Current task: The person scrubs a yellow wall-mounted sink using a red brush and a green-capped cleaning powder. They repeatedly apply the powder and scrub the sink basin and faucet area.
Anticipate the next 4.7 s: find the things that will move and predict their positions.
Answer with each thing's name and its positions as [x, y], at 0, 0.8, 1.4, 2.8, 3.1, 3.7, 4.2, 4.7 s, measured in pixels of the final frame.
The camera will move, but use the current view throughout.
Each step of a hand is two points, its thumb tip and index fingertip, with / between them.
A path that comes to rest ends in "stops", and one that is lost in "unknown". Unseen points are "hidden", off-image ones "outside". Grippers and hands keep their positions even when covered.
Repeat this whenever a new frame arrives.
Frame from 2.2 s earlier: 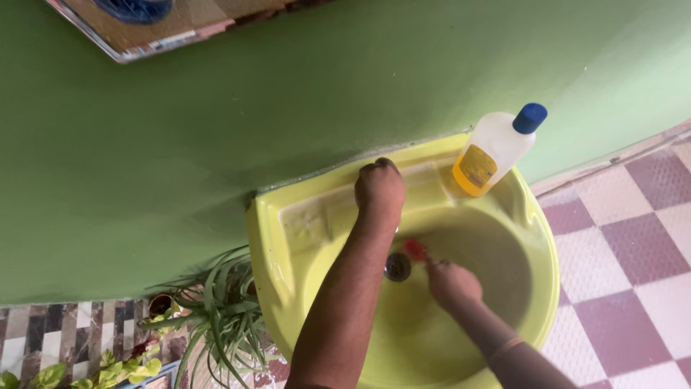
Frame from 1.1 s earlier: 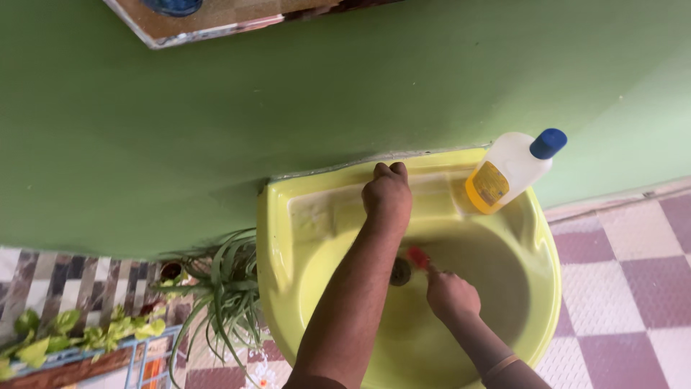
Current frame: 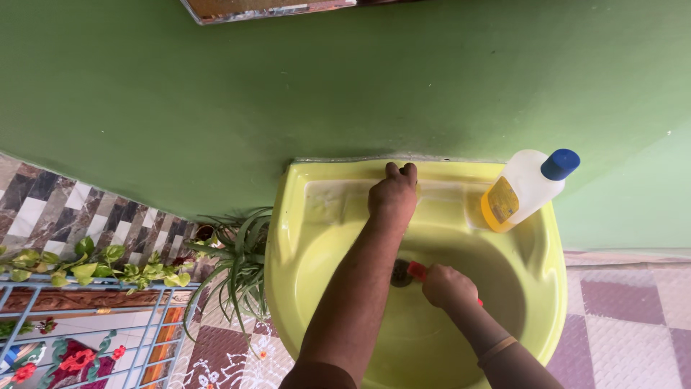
red scrub brush: [438, 281] [434, 279] [419, 283] [411, 289] [433, 293] [443, 288] [427, 316] [410, 316]
left hand: [404, 194]/[401, 171] [403, 196]/[401, 171] [405, 192]/[402, 170] [402, 200]/[401, 170] [405, 192]/[404, 169] [406, 193]/[404, 172] [430, 186]/[394, 175] [422, 189]/[404, 167]
right hand: [432, 280]/[433, 277] [426, 275]/[428, 277] [414, 279]/[415, 282] [405, 292]/[400, 282] [431, 295]/[431, 295] [438, 290]/[418, 269] [422, 317]/[416, 307] [404, 314]/[399, 311]

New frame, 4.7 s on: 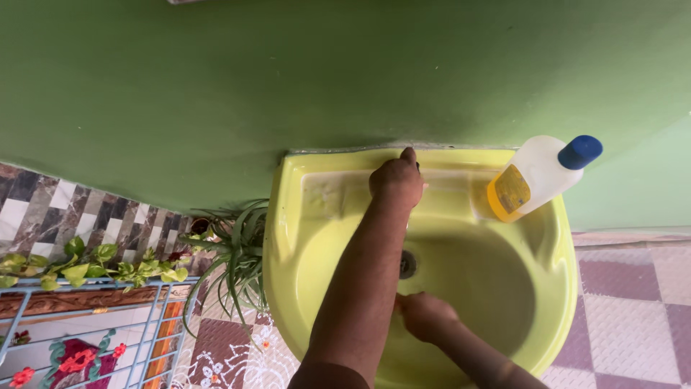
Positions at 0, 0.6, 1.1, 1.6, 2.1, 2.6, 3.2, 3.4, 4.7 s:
red scrub brush: [415, 309] [442, 297] [452, 290] [427, 285] [427, 295] [433, 299] [423, 300] [414, 294] [425, 284]
left hand: [424, 181]/[405, 158] [413, 180]/[402, 148] [422, 180]/[401, 160] [425, 175]/[394, 167] [426, 178]/[390, 163] [431, 182]/[400, 164] [431, 176]/[399, 169] [430, 176]/[398, 169] [412, 188]/[408, 151]
right hand: [408, 308]/[403, 304] [437, 295]/[432, 286] [446, 290]/[435, 279] [426, 289]/[417, 280] [412, 290]/[414, 290] [424, 307]/[409, 290] [413, 309]/[413, 302] [407, 313]/[413, 306] [417, 284]/[415, 279]

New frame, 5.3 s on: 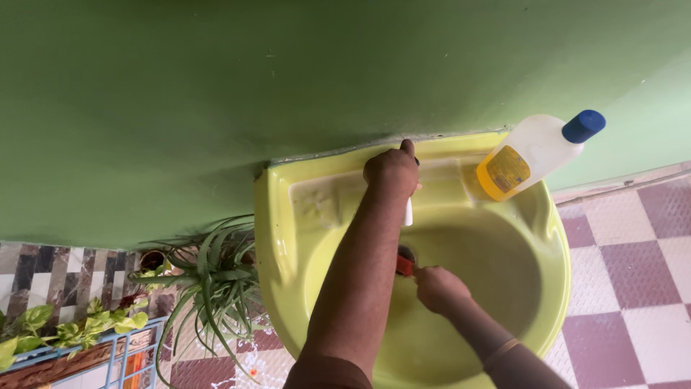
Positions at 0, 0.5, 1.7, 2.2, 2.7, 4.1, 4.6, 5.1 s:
red scrub brush: [425, 278] [414, 282] [425, 268] [414, 280] [420, 273] [400, 290] [415, 293] [422, 290]
left hand: [415, 181]/[400, 141] [417, 185]/[401, 150] [413, 167]/[415, 150] [429, 191]/[404, 145] [413, 258]/[402, 264] [423, 272]/[414, 277] [426, 286]/[415, 285] [436, 283]/[424, 282]
right hand: [422, 280]/[412, 269] [411, 276]/[409, 275] [424, 272]/[409, 259] [415, 282]/[409, 265] [423, 288]/[416, 276] outside unknown

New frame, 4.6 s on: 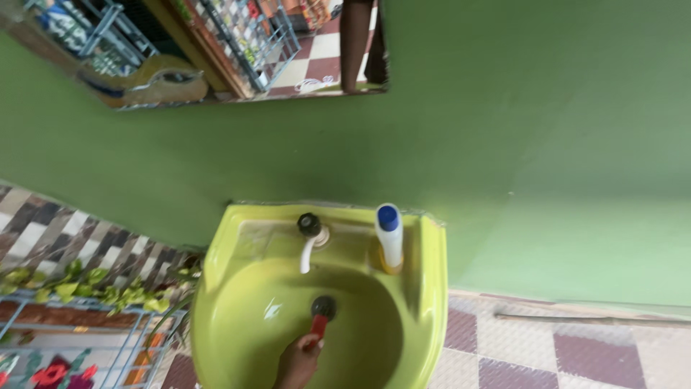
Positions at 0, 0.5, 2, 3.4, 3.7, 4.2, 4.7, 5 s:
red scrub brush: [313, 344] [318, 343] [360, 304] [447, 299] [451, 301] [441, 305] [439, 300] [417, 294]
blue-capped bottle of yellow liquid: [390, 238] [390, 238] [549, 285] outside stops
green-capped cleaning powder container: outside outside outside outside outside outside outside [539, 293]
left hand: [323, 341]/[320, 338] [331, 340]/[327, 338] [376, 306]/[375, 294] [465, 300]/[454, 288] [468, 302]/[456, 290] [457, 307]/[446, 295] [449, 297]/[450, 275] [448, 312]/[437, 279]

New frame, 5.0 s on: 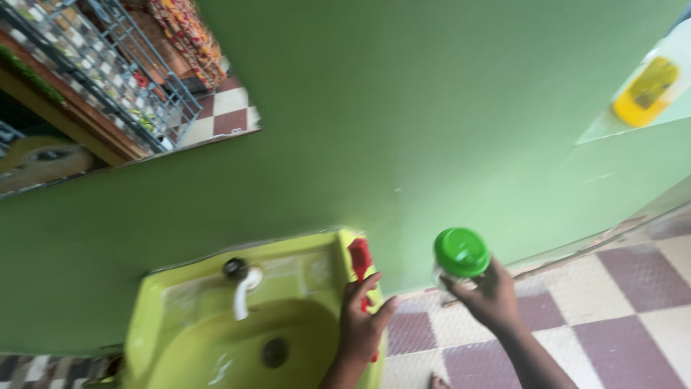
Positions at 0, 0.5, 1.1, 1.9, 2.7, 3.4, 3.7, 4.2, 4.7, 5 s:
red scrub brush: [365, 297] [299, 358] outside [250, 365] [280, 364] [318, 350] [325, 341] [331, 322] [330, 316] [304, 313]
green-capped cleaning powder container: [457, 263] [319, 357] outside outside [187, 351] [209, 363] [224, 351] [207, 302] [190, 305] [188, 306]
left hand: [396, 304]/[380, 277] [329, 381]/[326, 333] outside outside/[212, 384] [191, 359]/[201, 331] [224, 373]/[217, 333] [237, 368]/[221, 331] [206, 320]/[208, 285] [193, 322]/[190, 296] [188, 322]/[188, 296]
right hand: [446, 278]/[465, 248] [325, 382]/[331, 337] outside/[328, 382] outside/[237, 375] [272, 375]/[286, 356] [310, 359]/[319, 340] [319, 349]/[327, 332] [327, 328]/[332, 312] [325, 321]/[333, 306] [303, 317]/[305, 304]

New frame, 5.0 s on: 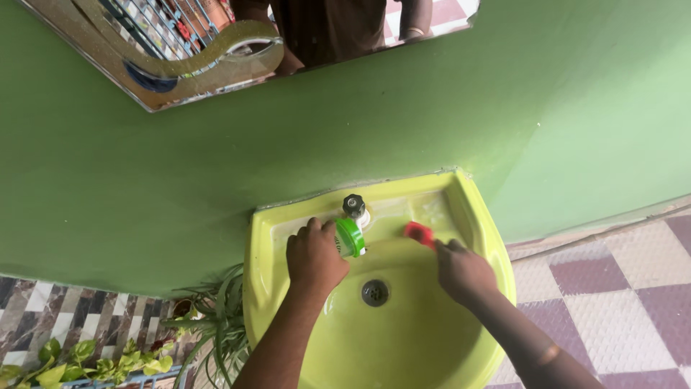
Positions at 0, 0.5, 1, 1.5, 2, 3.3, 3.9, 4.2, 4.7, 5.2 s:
red scrub brush: [442, 250] [426, 231] [446, 229] [411, 230] [441, 219] [465, 238] [471, 242] [466, 229] [432, 224] [437, 227]
green-capped cleaning powder container: [330, 240] [329, 246] [316, 254] [326, 246] [325, 252] [346, 252] [336, 250] [321, 247] [318, 250] [308, 219]
left hand: [333, 256]/[329, 230] [333, 263]/[326, 241] [328, 268]/[312, 250] [336, 262]/[322, 243] [336, 266]/[321, 249] [359, 266]/[344, 244] [352, 265]/[337, 240] [333, 265]/[319, 244] [327, 262]/[316, 245] [318, 211]/[316, 208]
right hand: [445, 253]/[438, 243] [429, 235]/[426, 230] [445, 233]/[446, 230] [411, 233]/[410, 227] [441, 219]/[439, 218] [461, 239]/[460, 235] [468, 241]/[466, 235] [467, 226]/[469, 227] [432, 224]/[432, 221] [435, 228]/[434, 221]

